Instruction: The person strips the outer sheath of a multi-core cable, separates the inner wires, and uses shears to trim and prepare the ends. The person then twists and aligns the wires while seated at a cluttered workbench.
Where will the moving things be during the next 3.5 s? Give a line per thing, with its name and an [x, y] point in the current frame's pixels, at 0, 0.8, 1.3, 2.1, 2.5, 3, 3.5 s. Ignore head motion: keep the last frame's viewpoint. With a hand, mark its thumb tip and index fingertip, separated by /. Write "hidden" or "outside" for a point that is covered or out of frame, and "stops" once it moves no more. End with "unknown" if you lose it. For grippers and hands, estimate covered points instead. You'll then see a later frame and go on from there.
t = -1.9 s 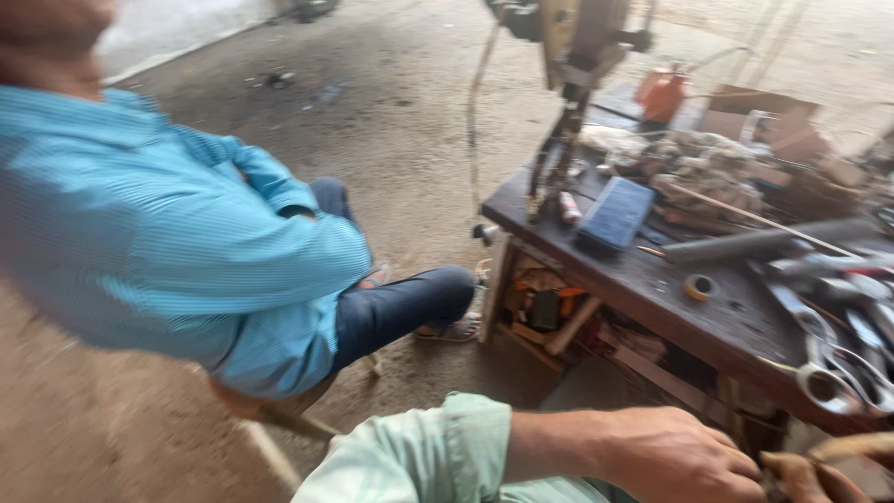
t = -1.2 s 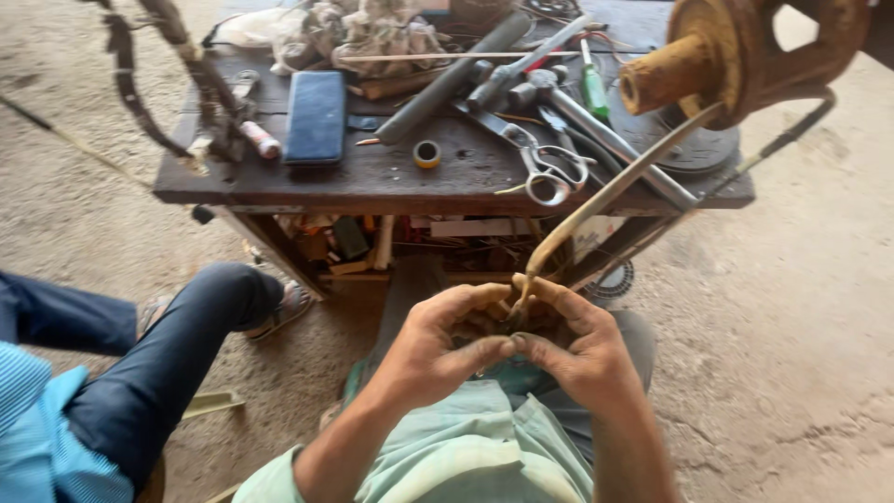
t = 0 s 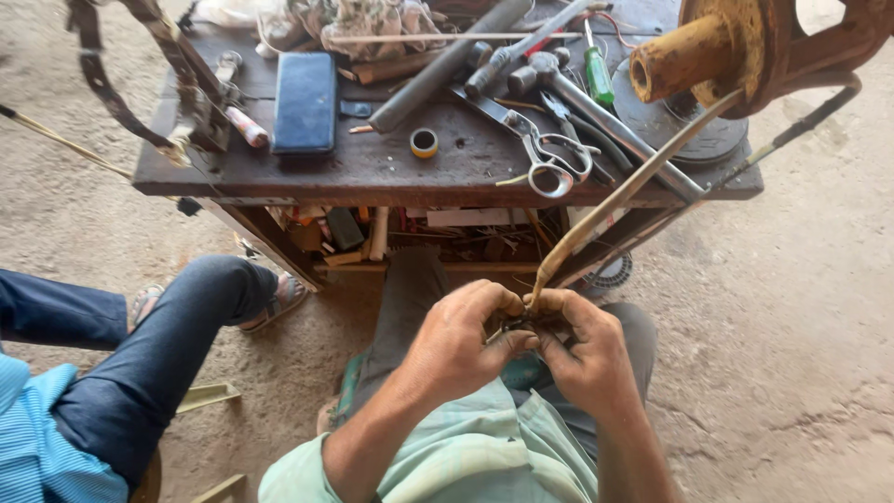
left hand: [534, 343]/[514, 309] [520, 329]/[509, 312] [514, 335]/[509, 322] [488, 349]/[480, 323] [498, 326]/[477, 342] [494, 330]/[485, 345] [502, 320]/[501, 327]
right hand: [541, 333]/[532, 301] [528, 320]/[527, 293] [525, 315]/[520, 295] [522, 333]/[517, 294] [520, 329]/[513, 299] [501, 313]/[498, 307] [521, 302]/[512, 297]

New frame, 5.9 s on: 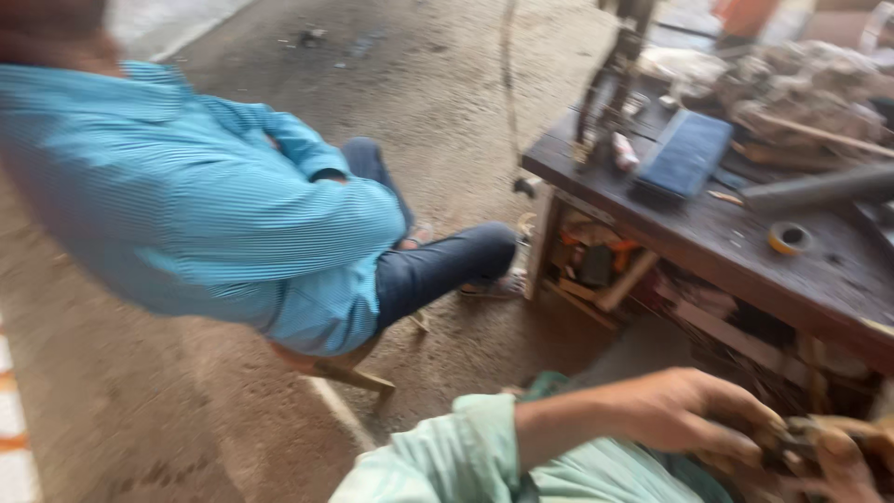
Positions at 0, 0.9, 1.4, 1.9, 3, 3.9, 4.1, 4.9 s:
beige multi-core cable: [859, 430] outside outside outside outside outside outside outside
left hand: [757, 450]/[779, 437] [743, 489]/[759, 501] [732, 456]/[743, 436] [756, 417]/[745, 399] [734, 386]/[717, 373] [764, 413]/[770, 400] [758, 409]/[756, 410] [757, 375]/[755, 420]
right hand: [831, 433]/[824, 429] [865, 478]/[823, 450] [842, 451]/[805, 434] [800, 424]/[794, 417] [783, 410]/[783, 408] [817, 442]/[807, 422] [833, 453]/[810, 429] [839, 464]/[815, 440]

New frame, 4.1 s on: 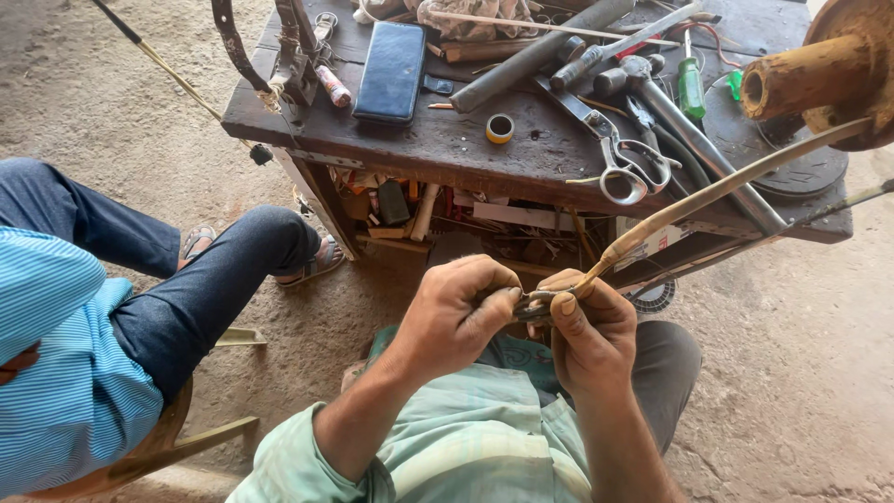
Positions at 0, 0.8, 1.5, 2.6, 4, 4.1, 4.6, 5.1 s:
beige multi-core cable: [687, 204] [695, 206] [626, 217] [683, 205] [671, 205] [669, 206] [667, 204] [680, 189]
left hand: [513, 294]/[514, 294] [511, 261]/[523, 297] [519, 284]/[519, 276] [483, 298]/[500, 284] [516, 344]/[515, 332] [517, 345]/[515, 335] [512, 342]/[507, 318] [500, 314]/[496, 303]
right hand: [566, 302]/[550, 289] [572, 308]/[556, 296] [562, 263]/[561, 265] [558, 301]/[547, 286] [570, 296]/[552, 294] [572, 297]/[553, 296] [564, 295]/[544, 294] [547, 279]/[532, 281]

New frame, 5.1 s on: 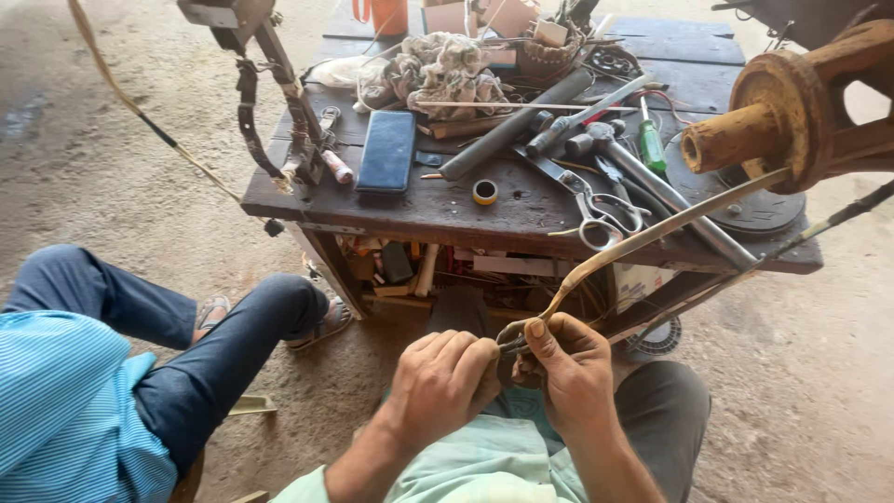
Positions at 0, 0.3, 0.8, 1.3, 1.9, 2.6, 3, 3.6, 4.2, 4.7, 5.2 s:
beige multi-core cable: [645, 236] [630, 244] [630, 241] [646, 245] [627, 275] [632, 248] [623, 243] [652, 248] [650, 239] [615, 265] [588, 294]
left hand: [496, 362]/[491, 351] [501, 384]/[496, 374] [487, 363]/[475, 341] [504, 372]/[531, 384] [539, 397]/[553, 412] [519, 364]/[517, 356] [514, 361]/[520, 352] [522, 419]/[539, 428] [499, 377]/[505, 358] [551, 341]/[556, 322] [553, 330]/[558, 300]
right hand: [538, 325]/[525, 329] [535, 322]/[528, 329] [536, 323]/[523, 326] [562, 343]/[545, 339] [579, 340]/[567, 345] [547, 313]/[544, 330] [546, 308]/[535, 317] [548, 364]/[546, 377] [536, 326]/[528, 341] [576, 331]/[566, 325] [564, 334]/[568, 325]

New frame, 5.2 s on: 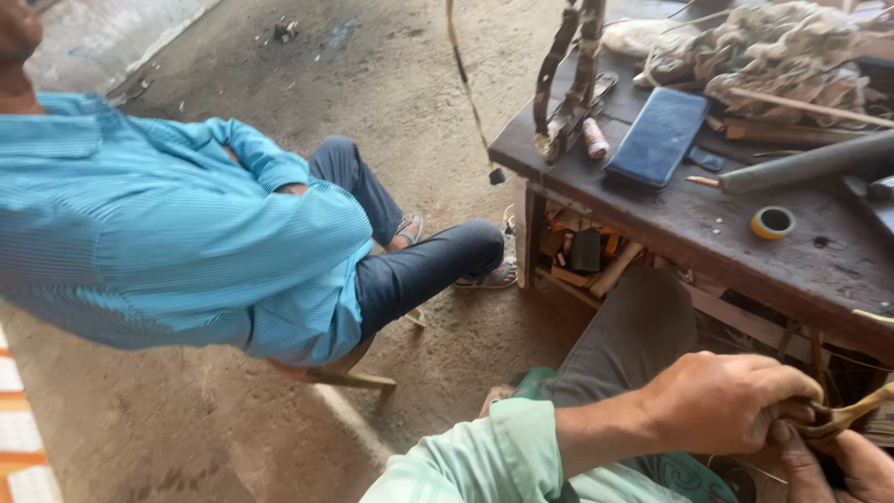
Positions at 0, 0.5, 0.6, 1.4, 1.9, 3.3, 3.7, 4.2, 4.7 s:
beige multi-core cable: [863, 405] [893, 417] outside outside outside outside outside outside outside
left hand: [786, 422]/[815, 393] [821, 430]/[829, 410] [821, 449]/[828, 426] outside/[822, 489] outside/[842, 460] [791, 459]/[777, 399] [798, 487]/[820, 390] [808, 473]/[809, 408] [830, 464]/[827, 446]
right hand: [784, 429]/[795, 421] [816, 431]/[824, 433] [843, 446]/[851, 449] [871, 502]/outside [855, 481]/[880, 452] [814, 394]/[836, 390] [785, 379]/[798, 373] [785, 411]/[812, 405] [822, 463]/[853, 425]

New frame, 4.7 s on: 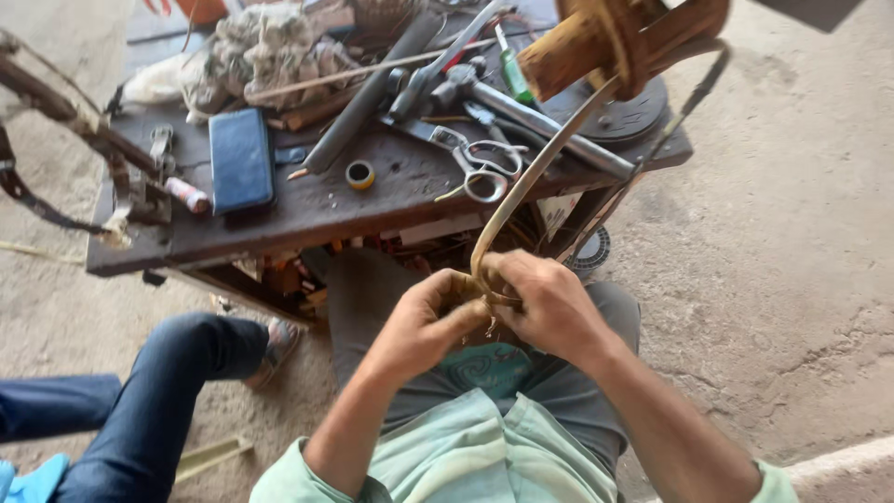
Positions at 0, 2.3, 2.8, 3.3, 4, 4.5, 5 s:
beige multi-core cable: [522, 187] hidden hidden [544, 181] stops
left hand: [487, 306]/[486, 292] [363, 386]/[338, 385] [239, 334]/[231, 338] [231, 354]/[231, 349] [239, 366]/[243, 357] [300, 391]/[301, 384] [337, 397]/[338, 391]

